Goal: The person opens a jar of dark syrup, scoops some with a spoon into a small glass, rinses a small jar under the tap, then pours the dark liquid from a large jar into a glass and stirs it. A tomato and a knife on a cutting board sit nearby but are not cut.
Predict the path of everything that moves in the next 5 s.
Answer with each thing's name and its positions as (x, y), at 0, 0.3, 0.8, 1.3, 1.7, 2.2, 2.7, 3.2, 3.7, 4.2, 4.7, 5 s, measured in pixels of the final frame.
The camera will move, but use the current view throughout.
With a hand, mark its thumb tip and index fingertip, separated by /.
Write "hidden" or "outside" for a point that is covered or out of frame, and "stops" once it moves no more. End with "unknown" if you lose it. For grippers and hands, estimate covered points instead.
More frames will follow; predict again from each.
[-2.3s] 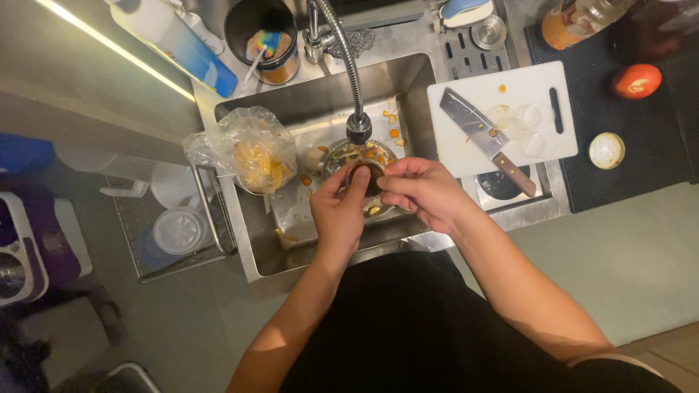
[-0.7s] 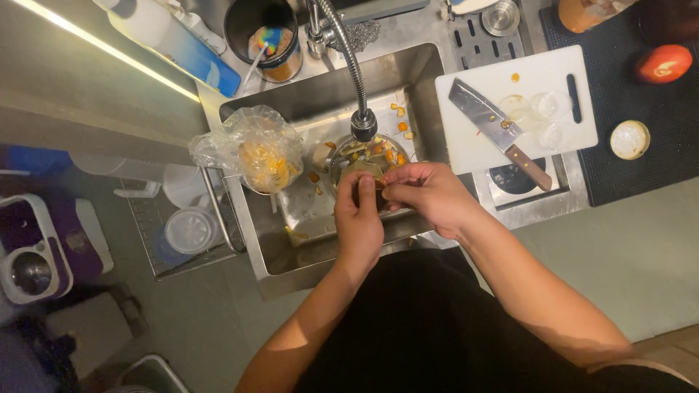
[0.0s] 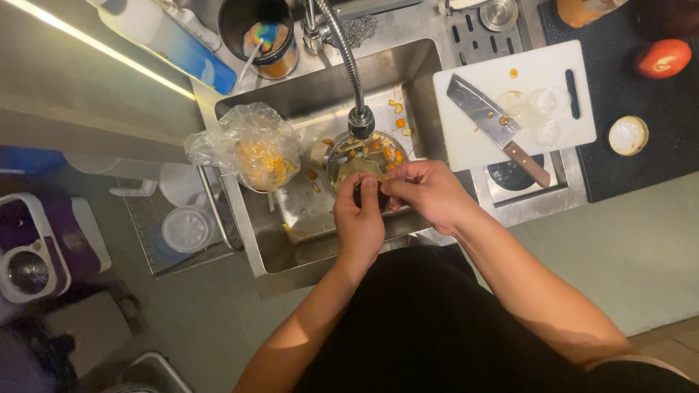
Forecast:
small plastic cup of dark syrup: (369, 194) (352, 189) (315, 207) (293, 209) (312, 198) (319, 215) (367, 196) (424, 161) (421, 163) (377, 164) (318, 171) (330, 178)
left hand: (370, 178)/(376, 179) (344, 174)/(348, 169) (293, 202)/(304, 183) (288, 228)/(267, 193) (316, 217)/(277, 185) (315, 232)/(295, 200) (360, 207)/(347, 180) (382, 136)/(383, 140) (380, 130)/(370, 144) (363, 155)/(368, 146) (308, 166)/(308, 156) (330, 174)/(323, 164)
right hand: (387, 188)/(383, 188) (404, 155)/(399, 152) (379, 1)/(374, 8) (343, 28)/(345, 37) (359, 152)/(351, 149) (364, 128)/(362, 136) (386, 137)/(374, 145) (431, 156)/(421, 146) (432, 156)/(425, 149) (373, 155)/(369, 149) (357, 139)/(348, 143) (353, 137)/(341, 136)

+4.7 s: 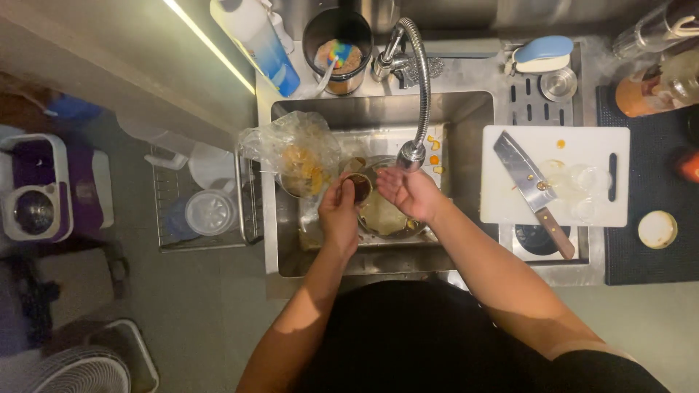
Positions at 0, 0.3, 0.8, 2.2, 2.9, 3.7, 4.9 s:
small plastic cup of dark syrup: (356, 189) (366, 198) (382, 186) (446, 214) (459, 197) (420, 197) (381, 205)
left hand: (348, 183)/(350, 173) (367, 194)/(361, 184) (381, 181)/(376, 172) (442, 208)/(440, 197) (411, 170)/(408, 167) (416, 179)/(417, 179) (377, 213)/(371, 179)
right hand: (397, 166)/(386, 167) (396, 164)/(383, 160) (396, 181)/(391, 176) (459, 207)/(453, 199) (472, 189)/(468, 187) (426, 190)/(427, 188) (388, 200)/(382, 189)

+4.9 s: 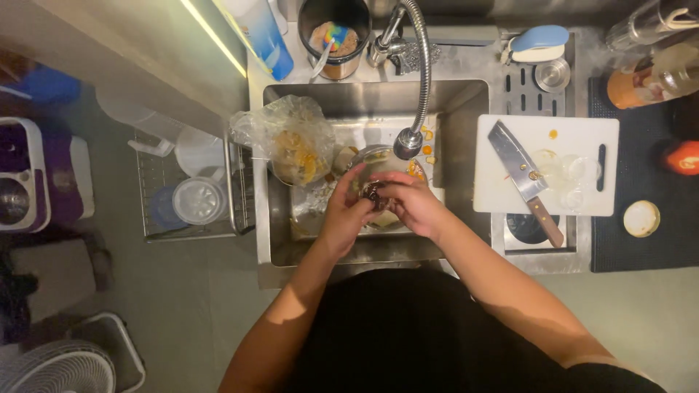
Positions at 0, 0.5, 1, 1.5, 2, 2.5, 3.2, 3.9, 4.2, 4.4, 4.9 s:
small plastic cup of dark syrup: (374, 195) (355, 172) (344, 185) (390, 204) (412, 207) (369, 195) (371, 218) (391, 233) (382, 215) (383, 214) (416, 208)
left hand: (370, 204)/(364, 168) (358, 189)/(375, 179) (318, 180)/(335, 164) (366, 195)/(380, 180) (406, 208)/(413, 187) (379, 210)/(374, 190) (366, 227)/(356, 216) (397, 249)/(393, 245) (372, 208)/(369, 198) (367, 206)/(375, 204) (405, 197)/(423, 203)
right hand: (380, 189)/(374, 179) (423, 179)/(408, 180) (396, 197)/(383, 179) (390, 231)/(396, 182) (408, 210)/(407, 189) (434, 187)/(415, 186) (405, 197)/(394, 176) (413, 253)/(423, 244) (405, 214)/(400, 200) (425, 212)/(407, 179) (421, 227)/(428, 187)

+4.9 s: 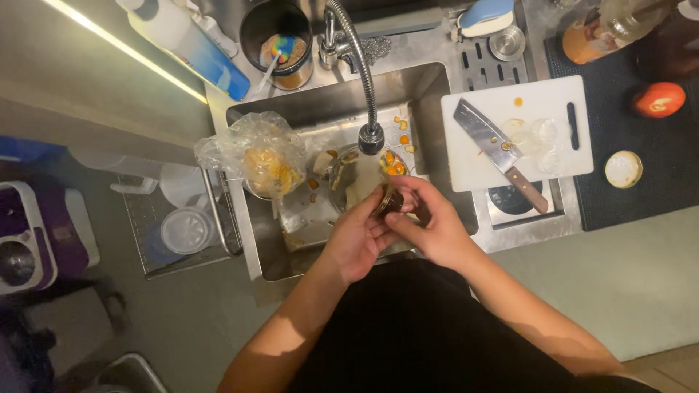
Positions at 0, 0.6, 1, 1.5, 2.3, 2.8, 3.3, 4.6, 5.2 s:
small plastic cup of dark syrup: (387, 202) (451, 190) (536, 222) (535, 180) (664, 171) stops
small clear plastic lid: (516, 130) (516, 130) (516, 130) (516, 130) (516, 130) (440, 159) (397, 167) (402, 160) (404, 168)
left hand: (373, 193)/(392, 196) (367, 159)/(372, 155) (358, 170)/(357, 172) (398, 201)/(389, 198) (455, 188)/(453, 185) (387, 159)/(400, 158) (355, 176)/(364, 174) (372, 168)/(363, 165) (374, 174)/(369, 167)
right hand: (390, 219)/(392, 180) (465, 188)/(460, 185) (537, 219)/(533, 202) (540, 179)/(547, 160) (570, 122)/(579, 119) (460, 146)/(463, 144) (406, 161)/(410, 161) (411, 150)/(417, 150) (413, 159)/(418, 159)

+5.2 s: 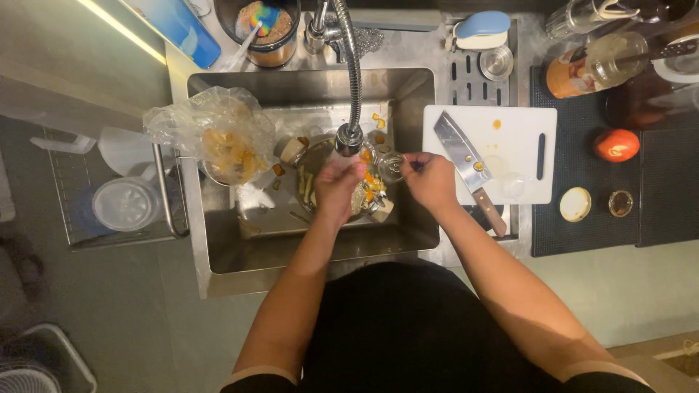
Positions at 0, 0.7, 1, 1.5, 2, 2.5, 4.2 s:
small clear plastic lid: (391, 166) (390, 172) (387, 173) (396, 164) (443, 203) (566, 216) hidden
left hand: (360, 168)/(355, 160) (356, 175)/(350, 159) (359, 184)/(338, 157) (357, 167)/(359, 158) (331, 155)/(331, 148) (333, 55)/(334, 58) unknown
right hand: (403, 159)/(407, 159) (400, 172)/(406, 170) (398, 170)/(401, 164) (408, 158)/(411, 157) (453, 215)/(453, 211) (581, 220)/(584, 219) outside

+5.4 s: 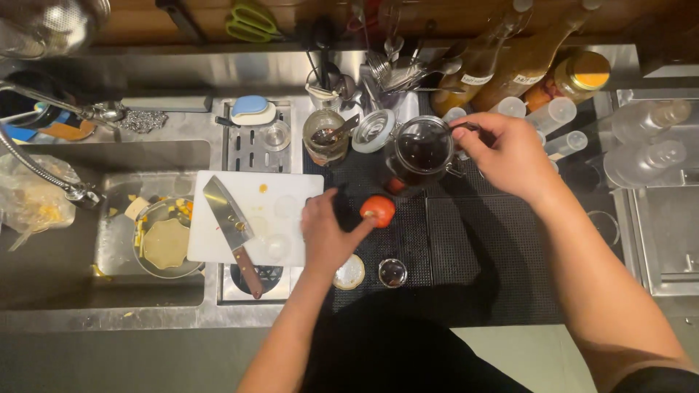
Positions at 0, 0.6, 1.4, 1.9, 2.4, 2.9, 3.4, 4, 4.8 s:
large clip-top glass jar of dark liquid: (417, 155) (417, 155) (429, 185) (430, 183) (422, 159) (417, 153) stops
long-handled metal spoon: (464, 131) (438, 145) (463, 186) (444, 194) (480, 171) (477, 157) (483, 155) (472, 159) (441, 191)
small clear plastic cup: (286, 207) (286, 207) (286, 207) (286, 207) (286, 207) (286, 207) (312, 217) (377, 191) (373, 196)
left hand: (374, 223)/(329, 188) (345, 187)/(319, 169) (432, 214)/(411, 152) (427, 216)/(411, 153) (427, 199)/(396, 139) (343, 225)/(301, 197) (329, 229)/(301, 210) (392, 204)/(363, 171) (394, 200)/(361, 174)
right hand: (455, 136)/(453, 127) (442, 155)/(440, 139) (473, 193)/(471, 181) (450, 195)/(446, 189) (532, 173)/(517, 173) (537, 165)/(525, 162) (544, 163)/(529, 162) (537, 165)/(523, 164) (500, 200)/(496, 192)

